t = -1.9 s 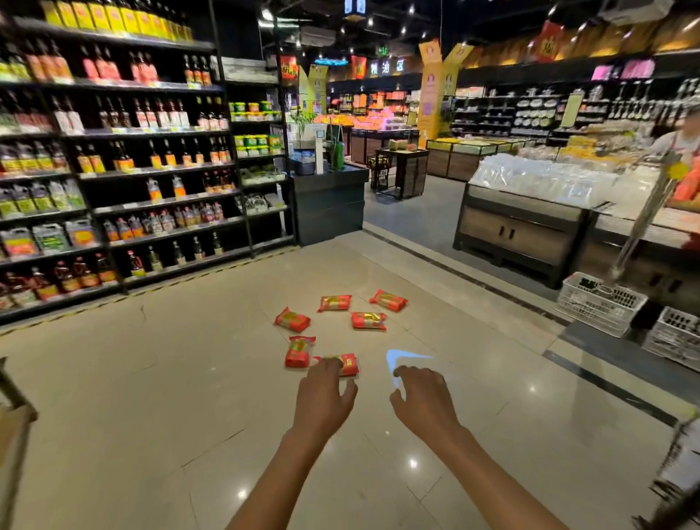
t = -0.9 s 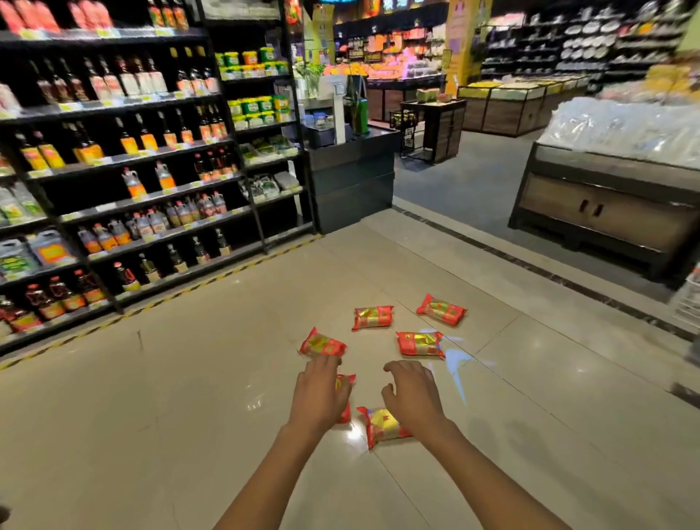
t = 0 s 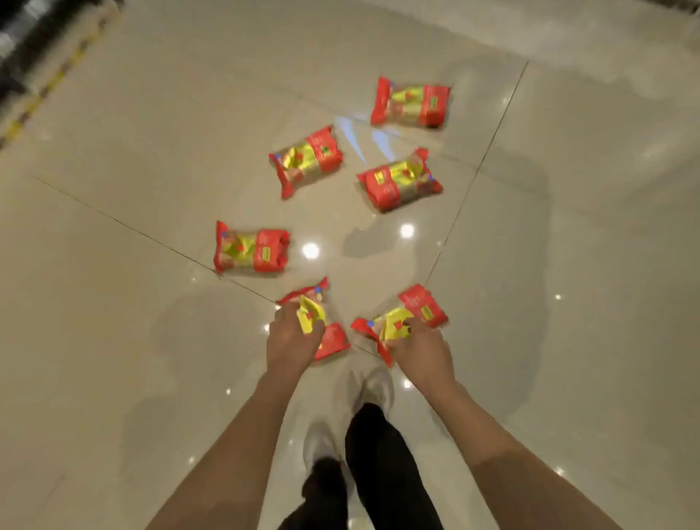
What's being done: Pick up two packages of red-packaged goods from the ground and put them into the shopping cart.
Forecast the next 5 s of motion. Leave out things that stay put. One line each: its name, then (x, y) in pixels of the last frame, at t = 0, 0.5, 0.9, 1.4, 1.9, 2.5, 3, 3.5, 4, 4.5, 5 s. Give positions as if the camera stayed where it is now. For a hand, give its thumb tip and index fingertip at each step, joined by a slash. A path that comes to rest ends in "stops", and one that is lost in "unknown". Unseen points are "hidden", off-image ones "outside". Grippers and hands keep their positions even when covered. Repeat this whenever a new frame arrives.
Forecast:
red pack of paper cups: (315, 320) (314, 320) (313, 319) (339, 257) outside hidden hidden hidden hidden hidden hidden
red pack of paper cups: (400, 321) (403, 320) (405, 316) (437, 293) outside hidden hidden hidden hidden hidden hidden
left hand: (320, 325)/(301, 310) (315, 328)/(290, 333) (313, 326)/(299, 327) (336, 266)/(319, 252) outside unknown
right hand: (394, 344)/(398, 337) (393, 322)/(404, 342) (394, 315)/(417, 330) (433, 294)/(461, 297) outside unknown

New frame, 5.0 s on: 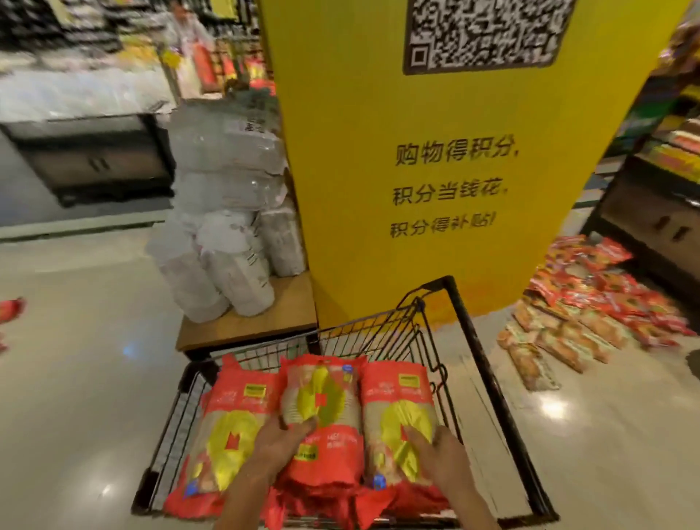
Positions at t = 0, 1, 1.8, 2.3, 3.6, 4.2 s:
red pack of paper cups: (400, 426) (401, 444) hidden hidden hidden hidden
left hand: (323, 419)/(296, 415) (290, 378)/(263, 383) outside outside outside outside
right hand: (404, 428)/(420, 444) (353, 353)/(358, 334) outside outside outside outside

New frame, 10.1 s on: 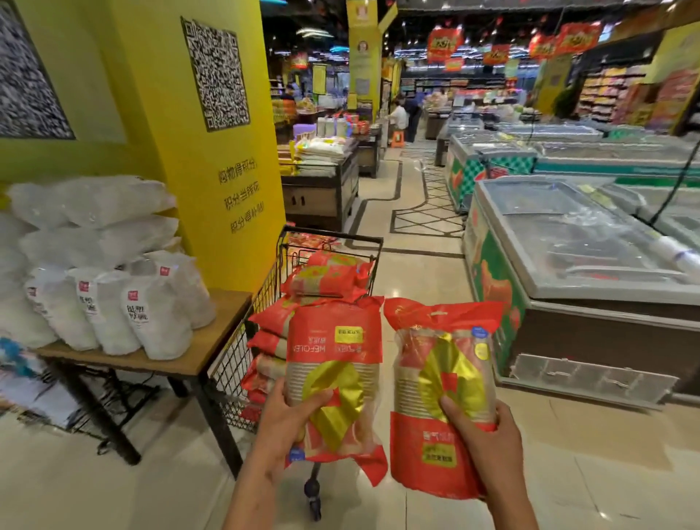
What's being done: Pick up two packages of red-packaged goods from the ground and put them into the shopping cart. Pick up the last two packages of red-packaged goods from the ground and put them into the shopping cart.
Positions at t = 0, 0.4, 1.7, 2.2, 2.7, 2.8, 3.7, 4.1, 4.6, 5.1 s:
red pack of paper cups: (332, 382) (347, 298) (303, 275) (305, 283) (315, 273) (315, 272) hidden hidden hidden hidden
red pack of paper cups: (443, 396) (415, 288) (340, 238) (339, 245) (340, 241) (340, 243) hidden hidden hidden hidden
left hand: (333, 394)/(311, 369) (352, 302)/(328, 296) (303, 278)/(289, 292) (309, 286)/(295, 303) (301, 274)/(282, 286) (296, 256)/(279, 260) (233, 413)/(198, 440) outside unknown
right hand: (441, 403)/(468, 405) (413, 292)/(426, 294) (338, 233)/(342, 243) (336, 243)/(344, 247) (333, 238)/(331, 234) (323, 228)/(318, 224) (219, 380)/(196, 390) outside unknown

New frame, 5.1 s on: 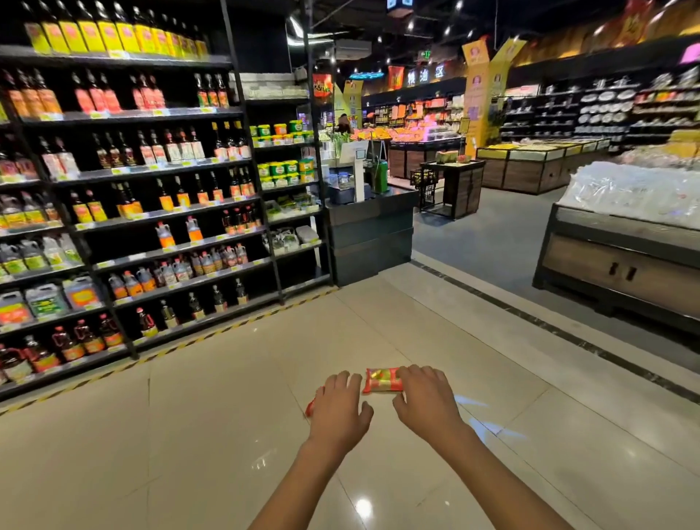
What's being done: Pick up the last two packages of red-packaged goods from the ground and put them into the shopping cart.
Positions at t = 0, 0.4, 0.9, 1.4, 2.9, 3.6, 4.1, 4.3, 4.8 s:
red pack of paper cups: (311, 409) (311, 409) (311, 409) (311, 409) (332, 398) (304, 289) (257, 256) (229, 265) (162, 340)
red pack of paper cups: (383, 380) (383, 380) (383, 380) (383, 380) (371, 372) (333, 274) (290, 239) (267, 246) (183, 295)
left hand: (367, 407)/(360, 385) (368, 316)/(364, 308) (345, 298)/(338, 298) (338, 347)/(328, 349) (338, 396)/(333, 403) (311, 282)/(303, 294) (271, 246)/(259, 254) (248, 252)/(234, 261) (181, 319)/(168, 338)
right hand: (402, 419)/(401, 399) (394, 315)/(394, 306) (377, 286)/(375, 284) (373, 320)/(373, 319) (367, 365)/(377, 366) (329, 265)/(338, 273) (286, 229)/(294, 236) (262, 236)/(269, 243) (175, 279)/(179, 292)

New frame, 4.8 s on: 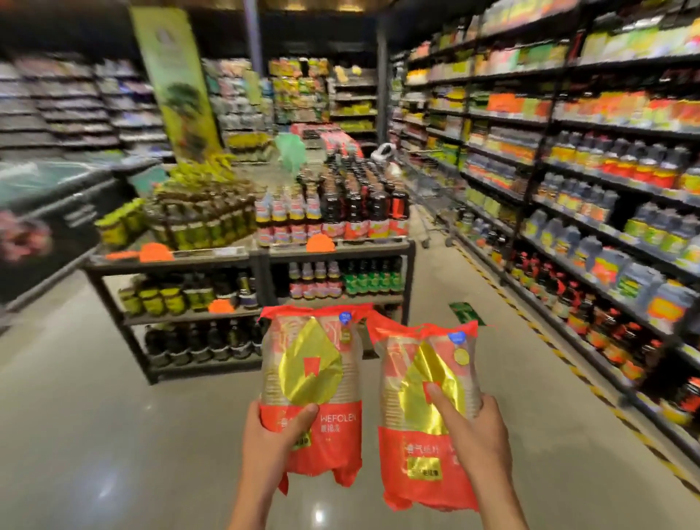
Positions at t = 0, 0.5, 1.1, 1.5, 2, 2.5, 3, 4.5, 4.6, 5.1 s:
red pack of paper cups: (313, 393) (144, 362) outside outside outside outside outside outside outside outside
red pack of paper cups: (429, 410) (245, 322) (60, 305) outside outside outside outside outside outside outside
left hand: (319, 410)/(289, 398) (157, 354)/(117, 371) outside outside outside outside outside outside outside outside
right hand: (428, 384)/(457, 405) (243, 300)/(267, 306) (44, 286)/(85, 298) outside outside outside outside outside outside outside

